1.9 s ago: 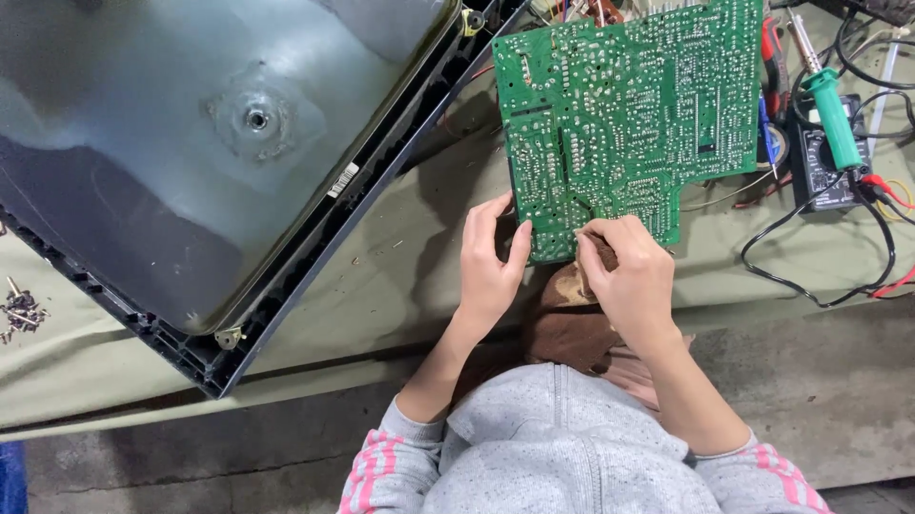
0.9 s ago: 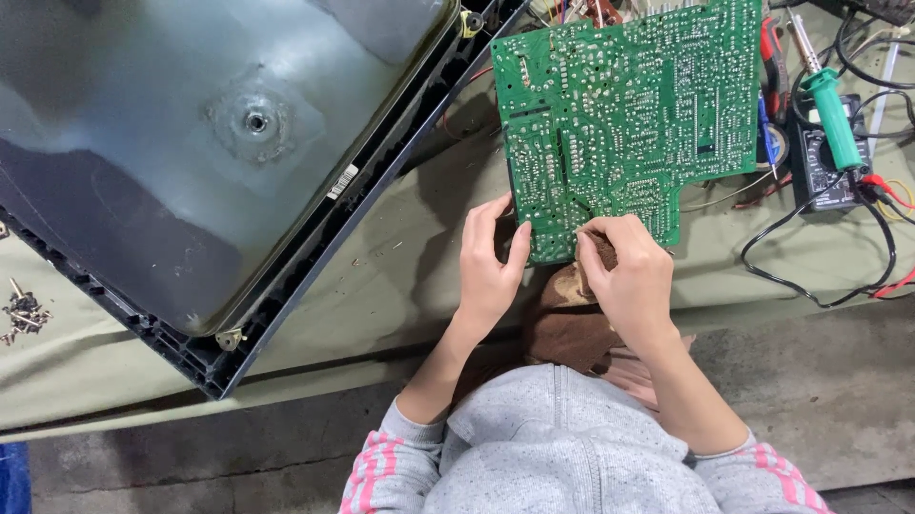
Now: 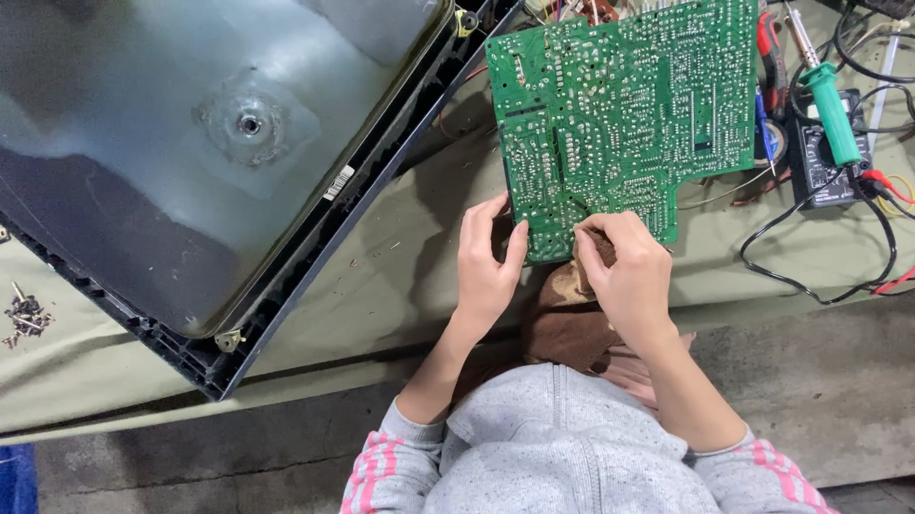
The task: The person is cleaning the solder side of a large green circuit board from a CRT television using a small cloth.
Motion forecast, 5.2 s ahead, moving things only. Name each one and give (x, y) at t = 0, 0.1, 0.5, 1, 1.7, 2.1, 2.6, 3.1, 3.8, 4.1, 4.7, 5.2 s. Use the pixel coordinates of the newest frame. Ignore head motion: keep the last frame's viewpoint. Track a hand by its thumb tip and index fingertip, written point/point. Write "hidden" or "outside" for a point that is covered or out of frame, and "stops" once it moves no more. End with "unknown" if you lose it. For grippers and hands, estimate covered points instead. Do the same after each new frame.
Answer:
large green circuit board: (616, 120) (618, 120) (616, 121) (617, 122) (620, 125) (619, 125) (623, 126) (628, 123) (633, 126) (636, 126) (628, 124) (627, 116)
left hand: (523, 225)/(505, 197) (523, 226)/(505, 197) (523, 226)/(505, 197) (524, 225)/(506, 197) (525, 228)/(507, 197) (525, 229)/(507, 198) (524, 228)/(506, 200) (528, 227)/(509, 220) (526, 227)/(522, 239) stops
right hand: (581, 235)/(584, 233) (580, 237)/(584, 235) (581, 237)/(582, 234) (582, 238)/(586, 237) (583, 240)/(586, 239) (580, 237)/(585, 238) (581, 240)/(586, 241) (582, 238)/(584, 237) (590, 252)/(587, 248) (591, 247)/(586, 243) (592, 237)/(588, 233) (603, 242)/(598, 238)

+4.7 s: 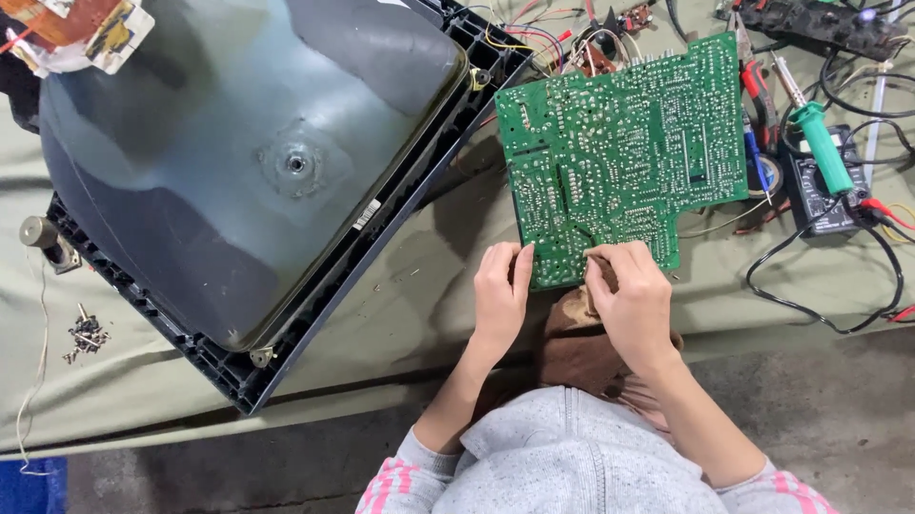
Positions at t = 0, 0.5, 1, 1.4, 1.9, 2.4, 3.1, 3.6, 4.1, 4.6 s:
brown patterned cloth: (580, 328) (587, 327) (582, 333) (581, 333) (582, 334) (584, 333) (590, 333) (589, 323) (610, 304) (626, 291)
large green circuit board: (618, 158) (617, 152) (613, 155) (612, 154) (613, 154) (616, 157) (618, 154) (617, 150) (611, 159) (581, 171)
left hand: (528, 247)/(525, 264) (527, 246)/(524, 262) (526, 247)/(523, 263) (527, 249)/(525, 262) (526, 247)/(525, 262) (527, 246)/(527, 261) (530, 236)/(528, 263) (530, 233)/(530, 260) (535, 237)/(537, 246) (524, 240)/(527, 261)
right hand: (593, 261)/(588, 257) (603, 265)/(596, 261) (593, 264)/(587, 262) (595, 270)/(590, 267) (589, 273)/(586, 269) (591, 268)/(589, 265) (600, 255)/(598, 254) (596, 251)/(596, 248) (631, 222)/(624, 224) (643, 213)/(638, 212)

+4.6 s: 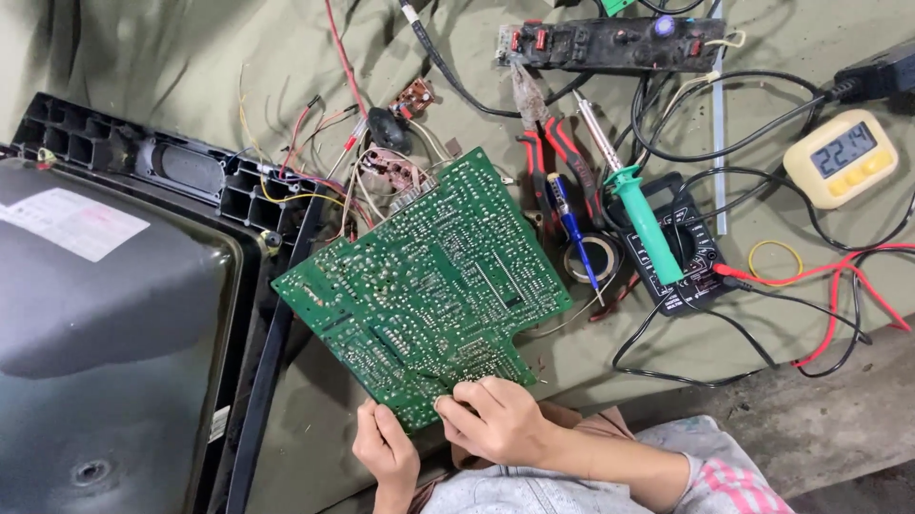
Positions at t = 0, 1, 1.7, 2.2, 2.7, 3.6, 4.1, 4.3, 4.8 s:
brown patterned cloth: (479, 454) (461, 461) (460, 468) (468, 459) (519, 438) stops
yellow digital timer: (841, 158) (841, 158) (841, 158) (841, 158) (841, 158) (825, 194) (728, 146) (720, 163) (716, 177)
large green circuit board: (426, 288) (429, 291) (423, 294) (415, 297) (409, 311) (422, 315) stops
left hand: (375, 411)/(390, 424) (370, 410)/(383, 430) (361, 417)/(368, 442) (358, 419)/(373, 440) (361, 432)/(369, 450) stops
right hand: (445, 408)/(444, 403) (424, 411)/(424, 413) (419, 439)/(408, 430) (438, 454)/(420, 454) (819, 195)/(842, 214) (758, 207)/(853, 210) (691, 197)/(740, 103) (672, 200)/(729, 134) (670, 209)/(731, 150)

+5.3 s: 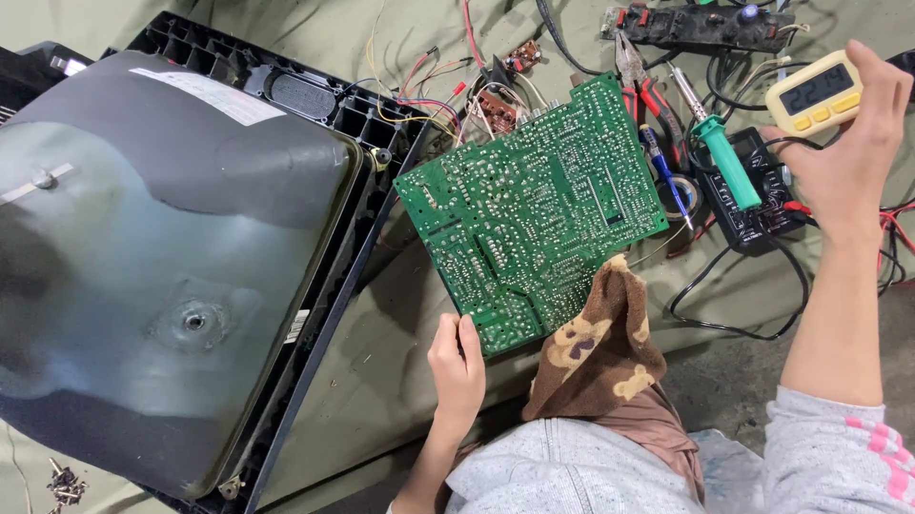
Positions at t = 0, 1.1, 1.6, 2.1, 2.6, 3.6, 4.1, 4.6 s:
brown patterned cloth: (600, 350) (600, 350) (600, 350) (590, 345) (598, 364) (558, 372) (551, 372) (543, 378)
yellow digital timer: (816, 94) (814, 122) (808, 115) stops
left hand: (464, 322)/(465, 347) (464, 321)/(465, 346) (463, 320)/(466, 344) (460, 317)/(470, 337) (465, 321)/(473, 342) (460, 320)/(467, 329) stops
right hand: (768, 126)/(848, 50) (772, 148)/(860, 77) (778, 191)/(839, 152) (591, 298)/(624, 274) (644, 358)/(666, 363) (528, 316)/(510, 307) (531, 309)/(509, 302) (522, 328)/(502, 310)

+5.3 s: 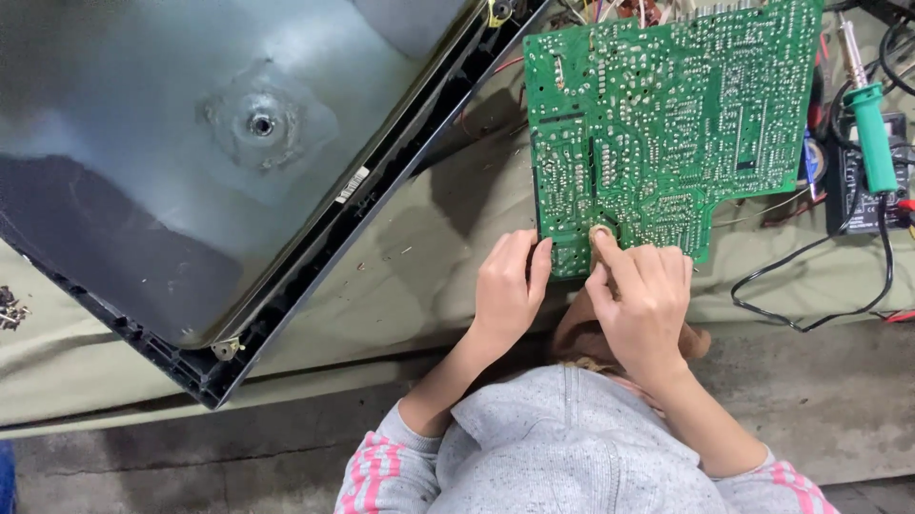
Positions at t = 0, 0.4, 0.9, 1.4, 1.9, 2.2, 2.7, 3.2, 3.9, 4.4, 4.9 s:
brown patterned cloth: (589, 323) (599, 302) (585, 312) (591, 310) (584, 312) (589, 327) (620, 306) stops
large green circuit board: (661, 130) (665, 130) (668, 138) (669, 142) (666, 135) (665, 134) (639, 143) stops
right hand: (606, 259)/(598, 237) (608, 255)/(610, 229) (599, 277)/(602, 243) (604, 266)/(607, 228) (595, 269)/(603, 229) (601, 260)/(610, 226) outside outside outside outside outside

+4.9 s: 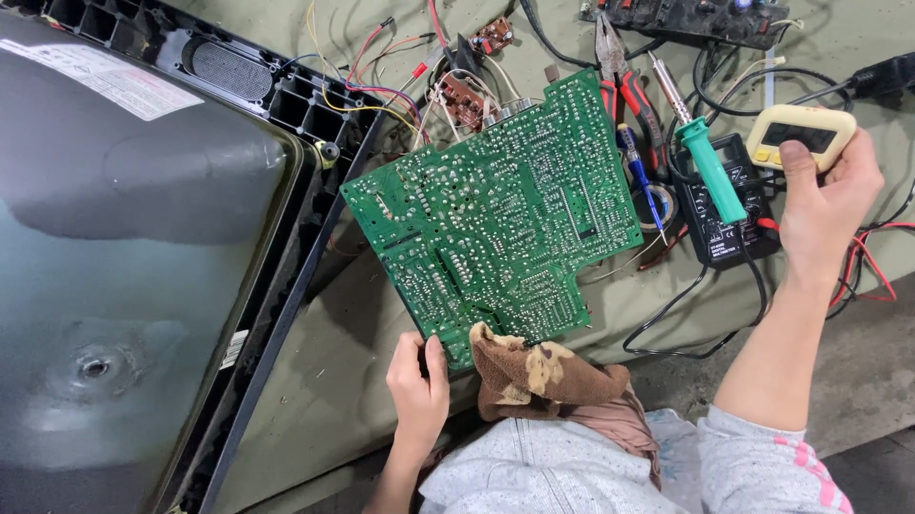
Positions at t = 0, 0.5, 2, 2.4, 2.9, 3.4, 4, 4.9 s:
brown patterned cloth: (538, 376) (538, 376) (538, 376) (535, 374) (515, 380) (512, 380) (534, 382) (525, 403)
large green circuit board: (492, 223) (492, 222) (493, 229) (498, 231) (484, 238) (476, 248) (480, 245) (488, 247)
left hand: (431, 343)/(432, 362) (431, 343)/(430, 363) (431, 355)/(432, 359) (434, 359)/(435, 358) (422, 363)/(427, 362) (417, 365)/(419, 370) (420, 365)/(422, 363) (425, 364)/(426, 363)
right hand: (788, 134)/(814, 117) (788, 134)/(812, 122) (478, 403)/(494, 361) (541, 431)/(544, 411) (484, 355)/(477, 353) (466, 370)/(470, 338) (523, 377)/(493, 358) (521, 400)/(495, 371)

